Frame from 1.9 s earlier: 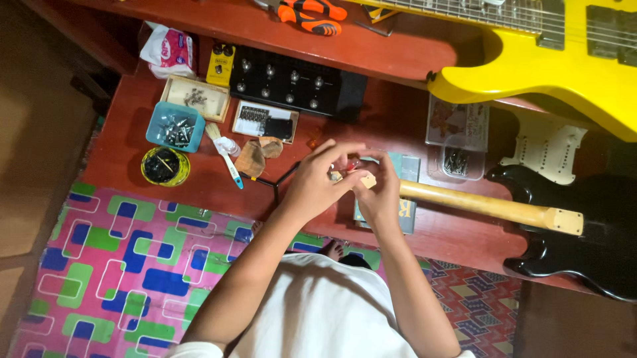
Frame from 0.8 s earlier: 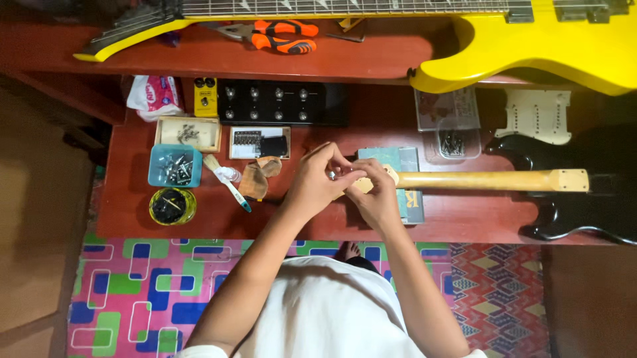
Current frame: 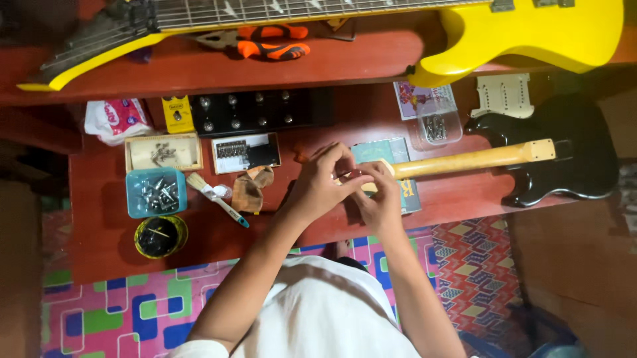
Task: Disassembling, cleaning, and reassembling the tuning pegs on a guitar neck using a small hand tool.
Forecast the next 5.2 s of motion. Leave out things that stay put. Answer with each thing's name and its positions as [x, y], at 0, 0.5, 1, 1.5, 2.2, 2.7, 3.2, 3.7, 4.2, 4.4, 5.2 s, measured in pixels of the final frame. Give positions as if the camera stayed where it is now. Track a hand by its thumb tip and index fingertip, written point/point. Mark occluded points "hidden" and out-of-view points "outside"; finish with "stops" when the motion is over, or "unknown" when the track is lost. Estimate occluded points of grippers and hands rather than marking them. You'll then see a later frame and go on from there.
small red screwdriver: [354, 175] [358, 169] [372, 174] [406, 176] [407, 190] [349, 185] [347, 180] [289, 198] [167, 187] [168, 190] [307, 196]
chrome tuning peg: hidden hidden [332, 181] hidden hidden [330, 185] [338, 181] [277, 196] [156, 186] hidden hidden
left hand: [366, 180]/[354, 167] [362, 181]/[362, 166] [334, 193]/[335, 180] [337, 194]/[339, 191] [339, 190]/[337, 185] [324, 182]/[320, 178] [338, 176]/[334, 172] [281, 200]/[278, 195] [151, 192]/[155, 187] [163, 190]/[163, 191] [286, 230]/[291, 187]
right hand: [350, 181]/[352, 173] [353, 177]/[358, 160] [368, 183]/[363, 169] [401, 180]/[408, 171] [398, 193]/[402, 187] [344, 197]/[345, 188] [340, 192]/[350, 185] [279, 208]/[293, 208] [158, 190]/[156, 191] [158, 193]/[156, 189] [293, 194]/[292, 192]

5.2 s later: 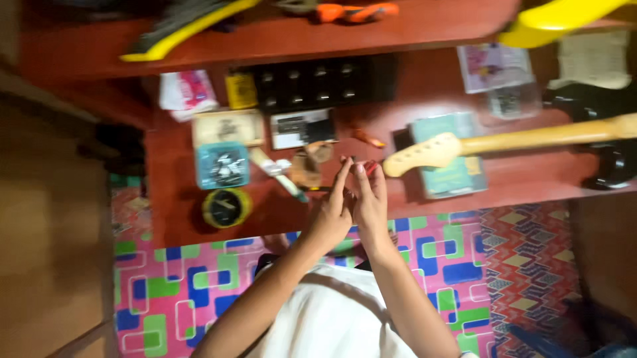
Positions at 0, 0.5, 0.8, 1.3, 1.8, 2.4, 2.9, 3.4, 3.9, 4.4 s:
wooden guitar neck: [518, 139] [518, 139] [503, 143] [480, 150] [509, 142] [505, 148] [502, 146] [497, 145] [501, 147] [505, 147]
small red screwdriver: [368, 169] [528, 190] [543, 152] [535, 151] [533, 139] [524, 144] [526, 141] [533, 143] stops
left hand: [345, 204]/[351, 159] [512, 194]/[515, 189] [527, 167]/[539, 146] [524, 151]/[529, 136] [529, 141]/[520, 134] [521, 146]/[511, 139] [521, 146]/[514, 138] [525, 141]/[523, 137] stops
right hand: [354, 167]/[352, 165] [527, 205]/[522, 197] [576, 163]/[581, 145] [562, 148]/[562, 128] [592, 152]/[578, 119] [581, 153]/[566, 127] [578, 150]/[567, 125] [563, 153]/[558, 126] [562, 154]/[562, 127] [564, 152]/[566, 126]

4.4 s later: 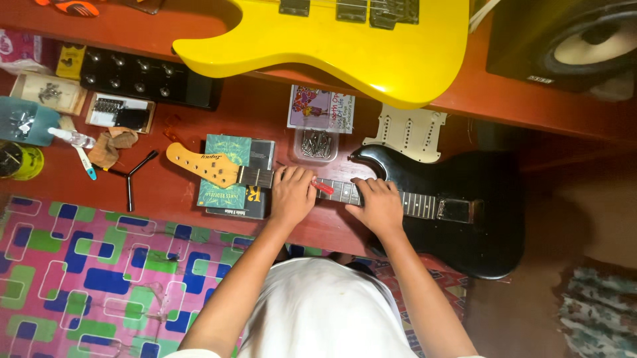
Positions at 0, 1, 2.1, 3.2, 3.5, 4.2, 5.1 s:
small red screwdriver: [320, 186] [343, 179] [347, 168] hidden hidden hidden hidden
black Y-shaped socket wrench: [128, 176] [128, 176] [128, 176] [128, 176] [128, 176] [127, 176] [122, 164]
left hand: [310, 185]/[313, 178] [333, 186]/[329, 179] [304, 202]/[299, 175] [157, 226]/[163, 214] [149, 231]/[155, 207] [122, 215]/[128, 195] [108, 196]/[112, 183]
right hand: [347, 206]/[353, 181] [339, 181]/[338, 174] [343, 173]/[348, 165] [140, 212]/[150, 202] [152, 222]/[158, 206] [114, 206]/[129, 190] [148, 197]/[148, 177]

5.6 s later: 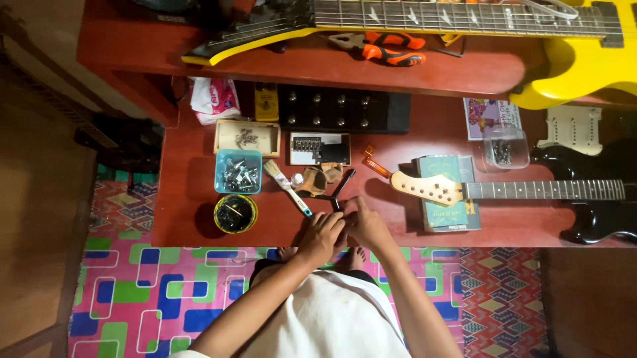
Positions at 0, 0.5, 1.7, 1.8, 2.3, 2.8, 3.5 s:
right hand: [348, 228]/[351, 206] [346, 227]/[353, 206] [339, 167]/[332, 143] [339, 167]/[333, 146] [344, 161]/[341, 152] [339, 158]/[339, 159] [338, 162]/[337, 159]

